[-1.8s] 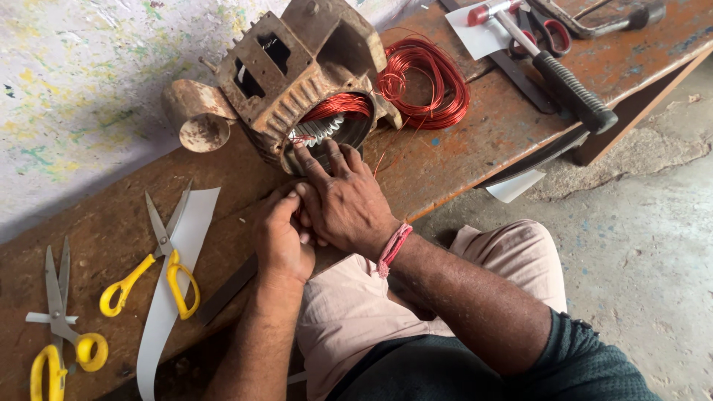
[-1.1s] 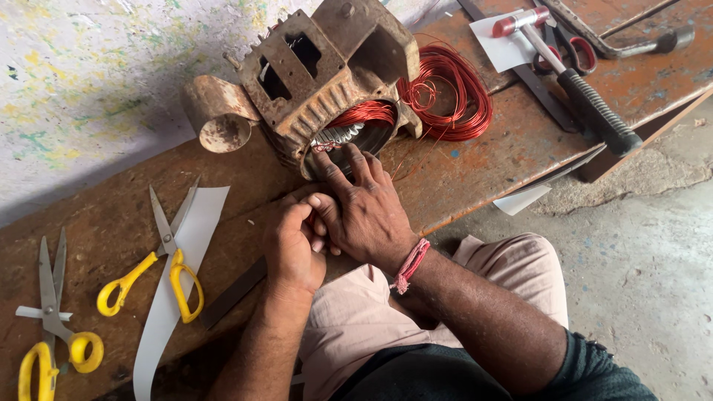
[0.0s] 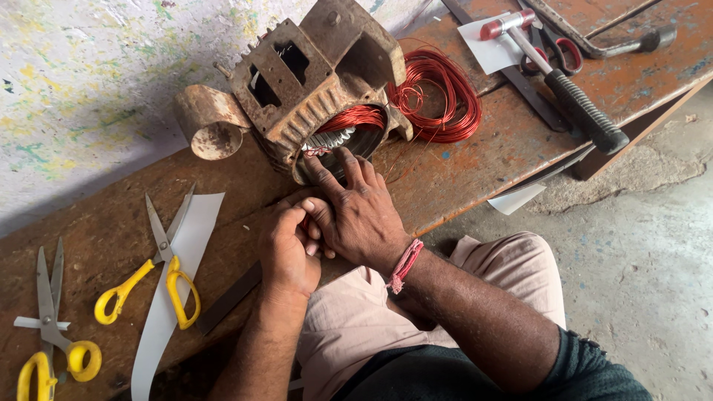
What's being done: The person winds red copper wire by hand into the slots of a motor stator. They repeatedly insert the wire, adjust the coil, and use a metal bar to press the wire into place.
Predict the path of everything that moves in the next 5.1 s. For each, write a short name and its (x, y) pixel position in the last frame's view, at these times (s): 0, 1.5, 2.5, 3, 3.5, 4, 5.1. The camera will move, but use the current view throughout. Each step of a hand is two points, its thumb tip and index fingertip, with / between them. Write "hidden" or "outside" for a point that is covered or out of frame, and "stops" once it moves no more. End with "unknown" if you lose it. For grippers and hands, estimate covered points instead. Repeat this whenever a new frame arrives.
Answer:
right hand: (305, 204)/(310, 155) (306, 206)/(311, 156) (307, 204)/(318, 155) (306, 200)/(329, 152) (309, 203)/(326, 158) (308, 204)/(312, 154) (309, 203)/(316, 153)

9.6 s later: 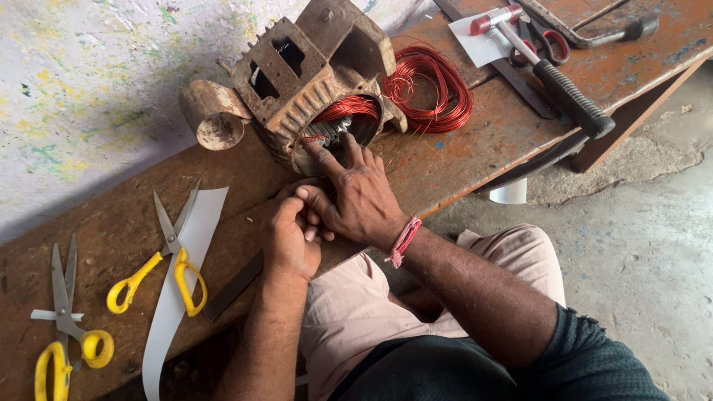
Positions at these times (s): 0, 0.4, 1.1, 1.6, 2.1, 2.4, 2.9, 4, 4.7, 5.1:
small red copper wire coil: hidden hidden hidden hidden hidden (330, 209) (382, 193) (368, 179) (363, 191) (367, 196)
left hand: (298, 197)/(311, 194) (297, 196)/(308, 199) (296, 198)/(311, 201) (296, 198)/(308, 202) (300, 196)/(313, 196) (311, 198)/(323, 189) (367, 192)/(374, 194) (336, 172)/(339, 176) (339, 172)/(341, 179) (351, 175)/(348, 184)
right hand: (300, 194)/(305, 135) (300, 197)/(309, 135) (298, 198)/(311, 135) (297, 196)/(309, 135) (302, 197)/(313, 133) (350, 207)/(338, 171) (396, 179)/(387, 158) (382, 194)/(384, 156) (399, 219)/(362, 191) (397, 214)/(388, 203)

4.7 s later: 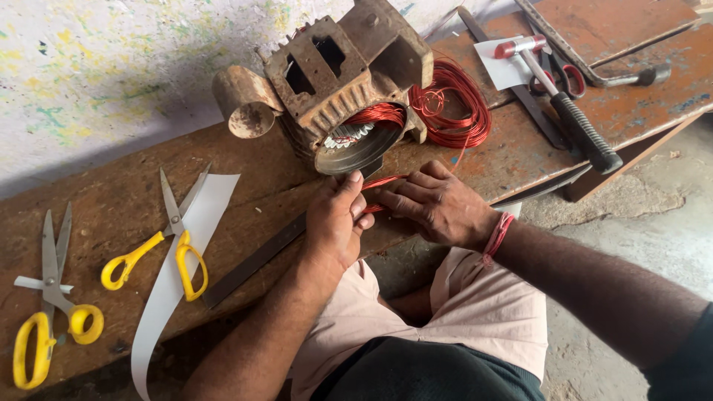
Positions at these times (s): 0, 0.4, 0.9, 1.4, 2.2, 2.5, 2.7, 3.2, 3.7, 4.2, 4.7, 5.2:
small red copper wire coil: (377, 194) (378, 199) (377, 182) (369, 184) (372, 187) (384, 184) (389, 187) (406, 192) (404, 194) (422, 181) (434, 179) (438, 184)
left hand: (356, 172)/(356, 179) (365, 176)/(361, 185) (384, 230)/(375, 194) (375, 207)/(354, 208) (376, 215)/(352, 211) (383, 211)/(356, 207) (397, 215)/(366, 218) (415, 222)/(385, 230) (414, 216)/(390, 184) (418, 175)/(416, 162) (425, 180)/(428, 170) (428, 177)/(436, 168)
right hand: (408, 225)/(377, 193) (405, 220)/(397, 208) (403, 224)/(386, 189) (388, 209)/(382, 196) (393, 209)/(369, 196) (436, 173)/(441, 155) (451, 169)/(423, 173) (435, 166)/(438, 158) (434, 166)/(434, 164) (435, 172)/(443, 155) (439, 175)/(434, 154) (453, 165)/(438, 146)

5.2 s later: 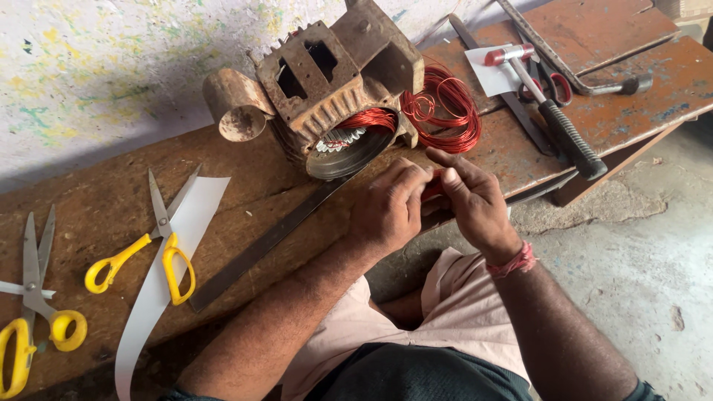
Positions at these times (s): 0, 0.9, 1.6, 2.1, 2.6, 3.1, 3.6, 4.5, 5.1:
small red copper wire coil: (431, 189) (428, 192) (428, 188) (428, 185) (406, 208) (406, 207) (429, 191) (403, 208) (406, 208)
left hand: (421, 183)/(429, 174) (418, 183)/(423, 169) (426, 189)/(428, 155) (425, 184)/(423, 172) (415, 187)/(427, 164) (426, 164)/(421, 176) (423, 186)/(425, 166) (413, 199)/(424, 175) (428, 170)/(421, 183)
right hand: (446, 171)/(430, 152) (433, 179)/(426, 173) (433, 178)/(425, 173) (433, 181)/(428, 172) (433, 182)/(424, 176) stops

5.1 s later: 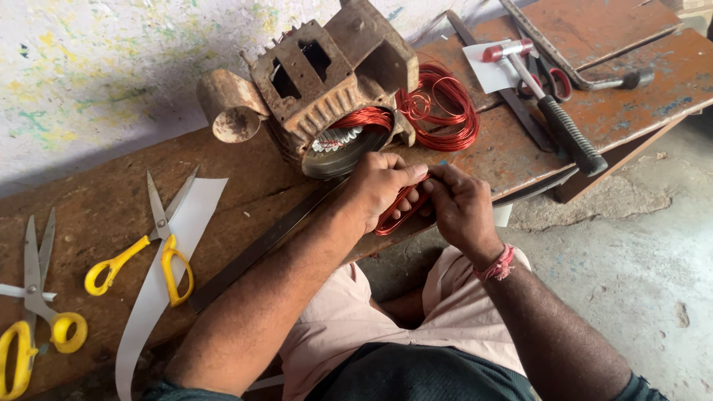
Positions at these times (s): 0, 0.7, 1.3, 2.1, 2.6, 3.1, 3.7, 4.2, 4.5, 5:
rusty motor stator housing: (329, 87) (329, 87) (329, 87) (305, 85) (311, 83) (304, 81) (314, 84) (312, 80) (320, 79) (318, 85)
small red copper wire coil: (402, 206) (467, 156) hidden hidden (496, 117) stops
large red copper wire bundle: (439, 107) (441, 99) (429, 76) stops
left hand: (425, 167)/(418, 180) (407, 218)/(401, 203) (217, 30)/(226, 29) (263, 141)/(275, 123) (338, 195)/(313, 108) (362, 167)/(316, 106) (336, 121)/(335, 114) (343, 124)/(322, 115) (295, 58)/(280, 16) (250, 3)/(239, 42)
right hand: (426, 182)/(420, 175) (471, 126)/(473, 119) (464, 104)/(472, 80) outside (435, 100)/(416, 110) (420, 122)/(401, 96) (374, 150)/(393, 80) (366, 136)/(412, 68) (398, 156)/(398, 145) (269, 282)/(267, 217)

